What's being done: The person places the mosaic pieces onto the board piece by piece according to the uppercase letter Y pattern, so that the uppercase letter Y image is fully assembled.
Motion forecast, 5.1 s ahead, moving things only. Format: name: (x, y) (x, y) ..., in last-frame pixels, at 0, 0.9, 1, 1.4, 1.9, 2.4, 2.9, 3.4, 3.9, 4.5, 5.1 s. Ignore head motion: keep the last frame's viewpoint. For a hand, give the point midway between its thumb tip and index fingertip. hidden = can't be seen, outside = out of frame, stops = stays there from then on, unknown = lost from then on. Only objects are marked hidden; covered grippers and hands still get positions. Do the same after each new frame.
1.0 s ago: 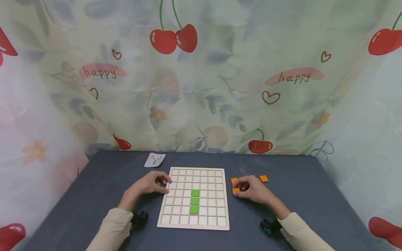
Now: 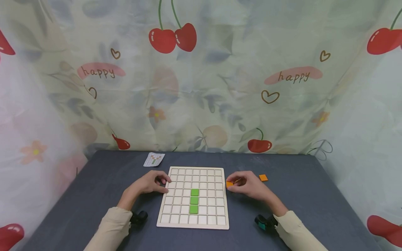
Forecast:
orange square mosaic tile: (229, 184) (210, 183) (207, 184) (199, 184) (193, 181) (187, 176) (181, 175) stops
right hand: (226, 183) (209, 183) (206, 183) (198, 182) (193, 179) (188, 174) (182, 173) (181, 174) (180, 175) (181, 174) (191, 170)

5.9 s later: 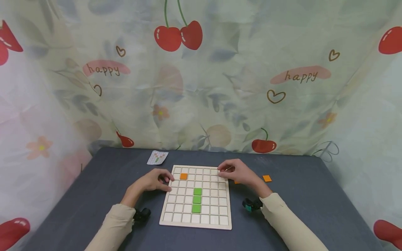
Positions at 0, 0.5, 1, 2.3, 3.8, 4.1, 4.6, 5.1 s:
orange square mosaic tile: (237, 181) (237, 181) (237, 181) (237, 176) (208, 178) (202, 178) (193, 179) (191, 181)
right hand: (218, 171) (229, 171) (234, 177) (235, 175) (207, 177) (201, 177) (193, 178) (191, 180)

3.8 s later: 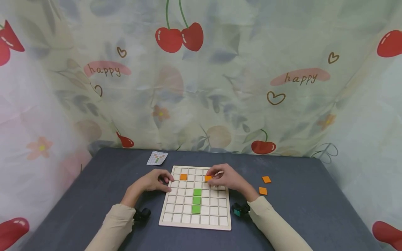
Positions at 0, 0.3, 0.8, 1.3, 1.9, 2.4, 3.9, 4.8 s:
orange square mosaic tile: (208, 178) (202, 178) (193, 180) (191, 182) stops
right hand: (207, 178) (201, 178) (193, 179) (191, 181) (190, 182) (190, 183) (233, 180) (254, 183)

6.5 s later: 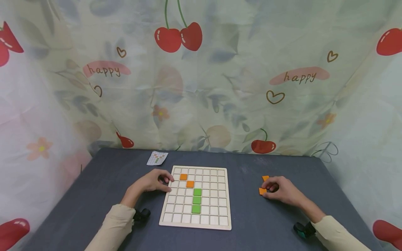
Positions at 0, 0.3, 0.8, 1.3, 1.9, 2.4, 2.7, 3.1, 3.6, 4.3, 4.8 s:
orange square mosaic tile: (263, 190) (263, 190) (256, 186) (248, 186) (235, 185) (223, 184) (218, 183) (212, 181) (207, 183) stops
right hand: (260, 190) (260, 188) (254, 186) (246, 185) (233, 184) (222, 183) (217, 181) (211, 181) (206, 182) stops

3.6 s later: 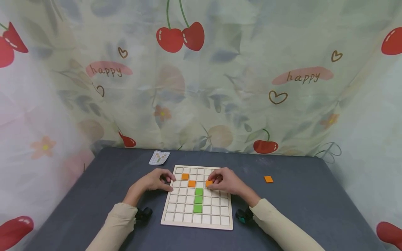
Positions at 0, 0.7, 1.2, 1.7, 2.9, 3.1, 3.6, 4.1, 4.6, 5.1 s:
right hand: (208, 182) (206, 183) (206, 183) (208, 182) (241, 181) (247, 181) (260, 179) (264, 177) stops

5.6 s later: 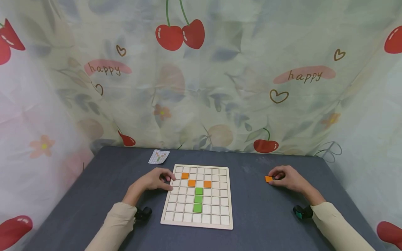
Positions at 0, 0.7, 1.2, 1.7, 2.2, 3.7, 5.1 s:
orange square mosaic tile: (269, 178) (269, 178) (267, 177) (259, 178) (248, 183) (222, 178) (215, 177)
right hand: (267, 178) (266, 177) (264, 176) (256, 178) (247, 182) (220, 177) (214, 176)

